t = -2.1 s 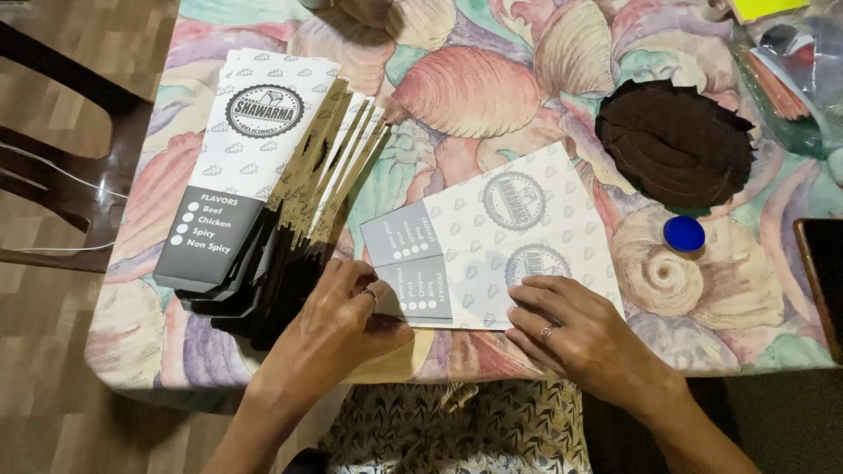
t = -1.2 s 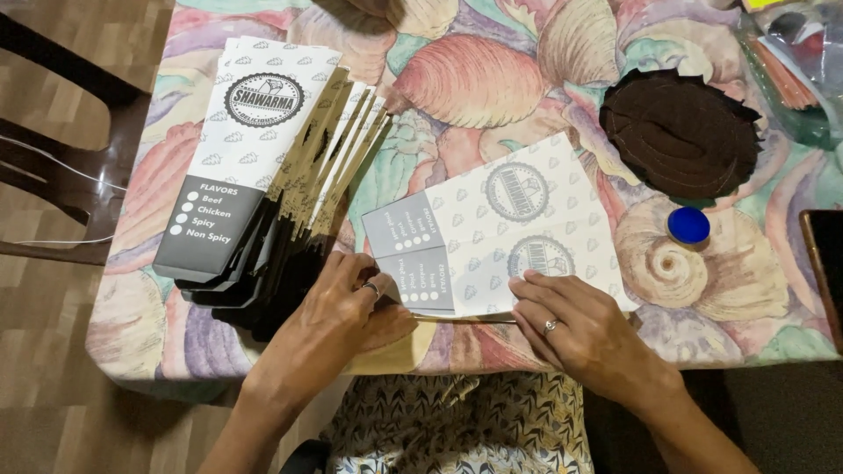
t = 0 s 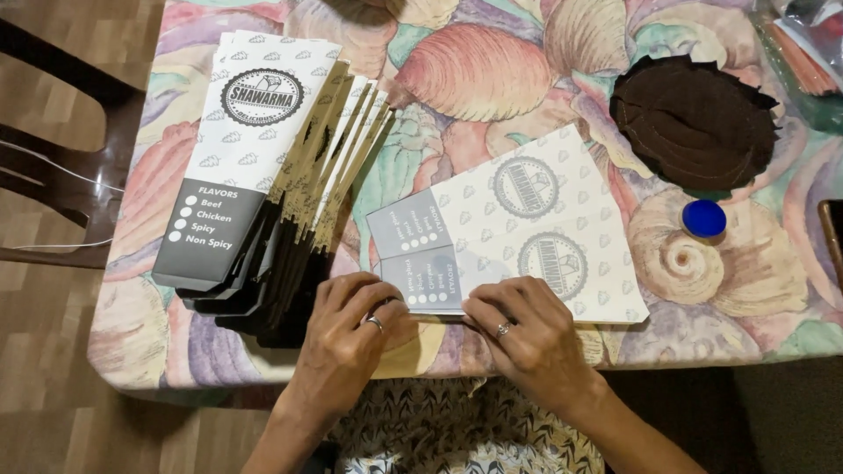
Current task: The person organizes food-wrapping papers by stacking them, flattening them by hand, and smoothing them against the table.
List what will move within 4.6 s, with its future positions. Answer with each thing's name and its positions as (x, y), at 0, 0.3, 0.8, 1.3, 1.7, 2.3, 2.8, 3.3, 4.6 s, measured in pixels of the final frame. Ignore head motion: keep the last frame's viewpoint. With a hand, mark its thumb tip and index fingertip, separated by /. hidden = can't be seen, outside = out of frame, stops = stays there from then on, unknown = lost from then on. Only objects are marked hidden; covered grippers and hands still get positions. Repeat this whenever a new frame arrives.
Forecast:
left hand: (413, 321)/(401, 306) (414, 318)/(399, 306) (406, 294)/(395, 300) (405, 288)/(384, 282) (424, 340)/(433, 302) (493, 396)/(474, 306) (494, 416)/(503, 300) (497, 404)/(520, 301) (485, 342)/(511, 296)
right hand: (467, 316)/(468, 301) (470, 316)/(473, 306) (467, 304)/(473, 299) (470, 305)/(478, 297) (470, 308)/(491, 301) (510, 309)/(511, 301) (565, 303)/(574, 302) (560, 310)/(575, 298) (615, 329)/(622, 311)

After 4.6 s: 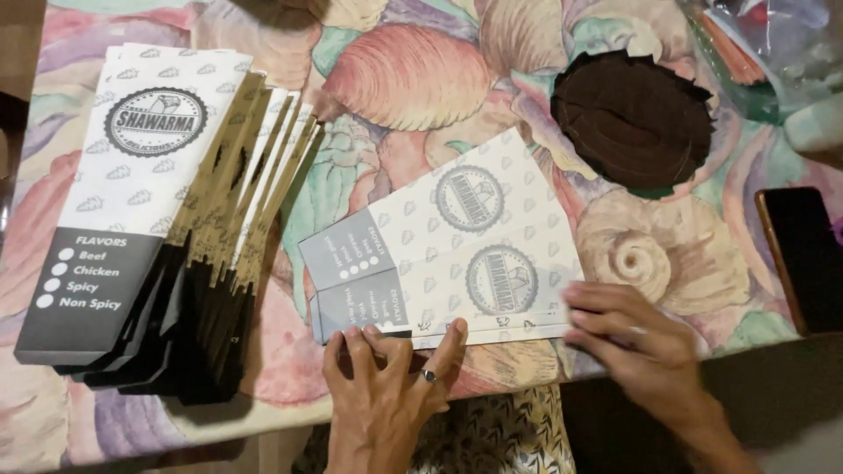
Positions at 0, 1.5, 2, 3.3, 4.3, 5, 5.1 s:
white and black shawarma wrapper: (452, 250) (449, 256) (438, 258) (449, 260) (455, 250) (470, 242) (467, 249)
small jar with blue lid: hidden (577, 329) (444, 347) (345, 333) (278, 325) stops
left hand: (436, 365)/(455, 318) (420, 372)/(455, 323) (409, 373)/(389, 343) (370, 343)/(349, 319) (342, 359)/(353, 337) (379, 324)/(370, 308) (407, 376)/(411, 338)
right hand: (565, 342)/(569, 324) (574, 356)/(570, 332) (435, 381)/(431, 345) (476, 351)/(468, 337) (475, 352)/(470, 332) (475, 315)/(479, 323) (467, 326)/(472, 319)

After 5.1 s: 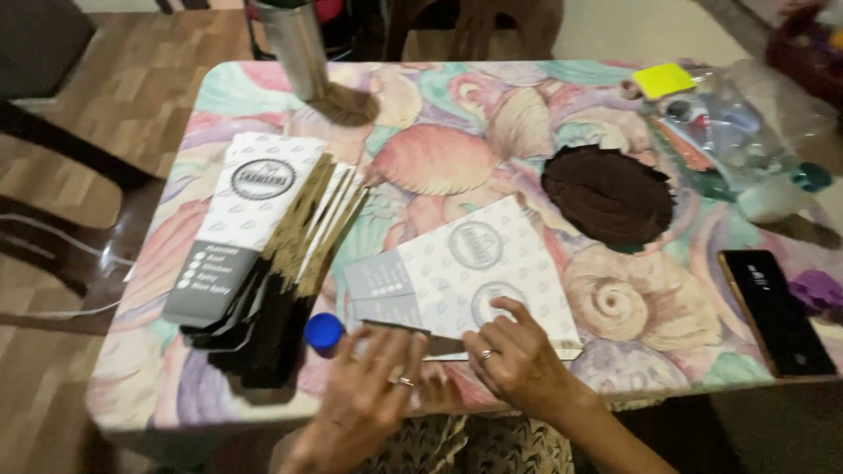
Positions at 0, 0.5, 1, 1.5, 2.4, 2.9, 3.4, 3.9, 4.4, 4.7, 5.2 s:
white and black shawarma wrapper: (464, 279) (457, 229) (443, 280) (454, 291) (453, 300) (464, 305) stops
left hand: (412, 370)/(418, 340) (436, 388)/(421, 368) (455, 381)/(421, 330) (459, 374)/(423, 328) (427, 363)/(420, 346) (395, 336)/(392, 327) (394, 362)/(386, 341) (393, 353)/(386, 326) (392, 346)/(389, 347) (387, 344)/(392, 341) (405, 341)/(405, 339)
right hand: (463, 345)/(468, 341) (490, 302)/(482, 308) (446, 274)/(456, 284) (434, 231)/(436, 226) (435, 337)/(432, 324) (441, 341)/(435, 337) (481, 353)/(468, 339) (513, 364)/(504, 343) (509, 350)/(506, 341) (527, 368)/(519, 350) (547, 371)/(530, 350)

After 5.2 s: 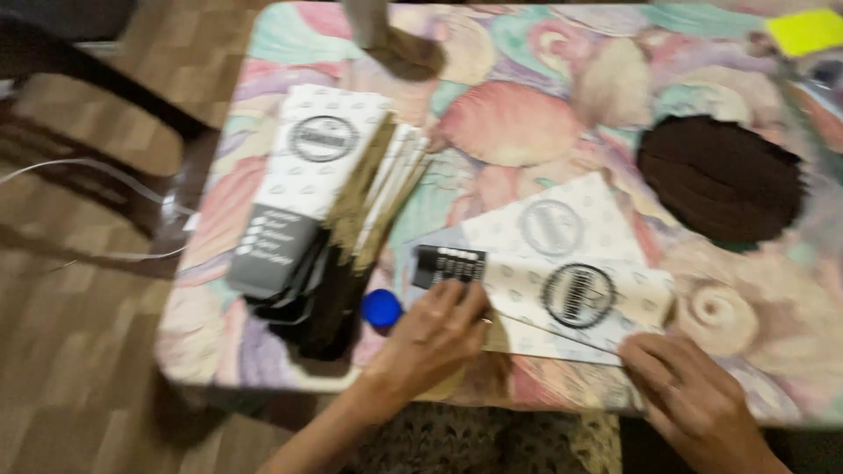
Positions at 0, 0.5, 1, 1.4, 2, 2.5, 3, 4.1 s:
small jar with blue lid: (382, 309) (382, 309) (406, 284) (456, 250) (633, 265) (437, 262) (625, 333) (715, 321)
left hand: (471, 324)/(471, 321) (548, 391)/(529, 318) (568, 379)/(535, 309) (552, 420)/(542, 334) (553, 426)/(530, 329) (547, 425)/(534, 333) (551, 429)/(529, 318) (556, 430)/(533, 316)
right hand: (638, 378)/(621, 353) (641, 372)/(616, 343) (405, 305)/(400, 295) (465, 271)/(444, 254) (642, 296)/(622, 267) (438, 272)/(425, 262) (612, 361)/(609, 328) (637, 371)/(638, 359)

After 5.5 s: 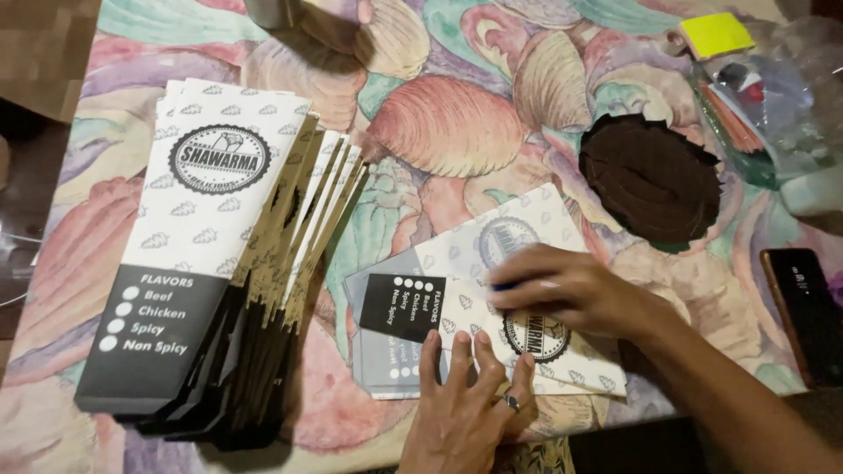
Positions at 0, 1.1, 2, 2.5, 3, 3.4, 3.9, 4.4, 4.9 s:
white and black shawarma wrapper: (490, 323) (497, 328) (497, 331) (214, 169) (209, 208) (187, 246) stops
small jar with blue lid: (506, 283) (368, 307) (693, 318) (699, 323) (698, 305) (696, 316) stops
white and black shawarma wrapper: (481, 248) (481, 248) (481, 248) (481, 248) (481, 248) (481, 248) (488, 312) stops
left hand: (502, 409)/(524, 357) (491, 424)/(522, 363) (490, 365)/(545, 355) (117, 206)/(155, 195) (295, 265)/(208, 254) (453, 418)/(454, 398) (411, 414)/(357, 327) (407, 402)/(368, 355) (407, 410)/(372, 371)
right hand: (520, 315)/(495, 301) (376, 316)/(350, 308) (676, 321)/(677, 298) (681, 325)/(684, 299) (671, 325)/(696, 280) (584, 418)/(596, 396) (584, 379)/(611, 311) (584, 397)/(597, 346) (514, 428)/(522, 400)

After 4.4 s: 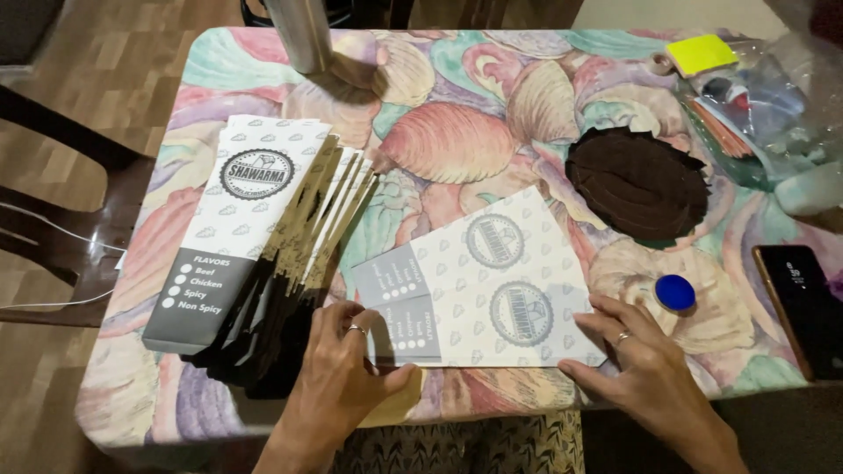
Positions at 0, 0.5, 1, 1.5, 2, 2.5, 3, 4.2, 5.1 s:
left hand: (408, 369)/(374, 324) (407, 374)/(376, 335) (404, 372)/(377, 321) (407, 376)/(372, 324) (407, 366)/(380, 321) (411, 365)/(382, 331) (406, 366)/(378, 337) (407, 361)/(379, 320) (400, 357)/(396, 344)
right hand: (568, 368)/(578, 320) (494, 381)/(499, 356) (490, 369)/(490, 354) (488, 366)/(493, 356) (490, 361)/(491, 350) (488, 360)/(493, 352) (489, 360)/(494, 352) (483, 363)/(485, 353) (474, 355)/(478, 349)

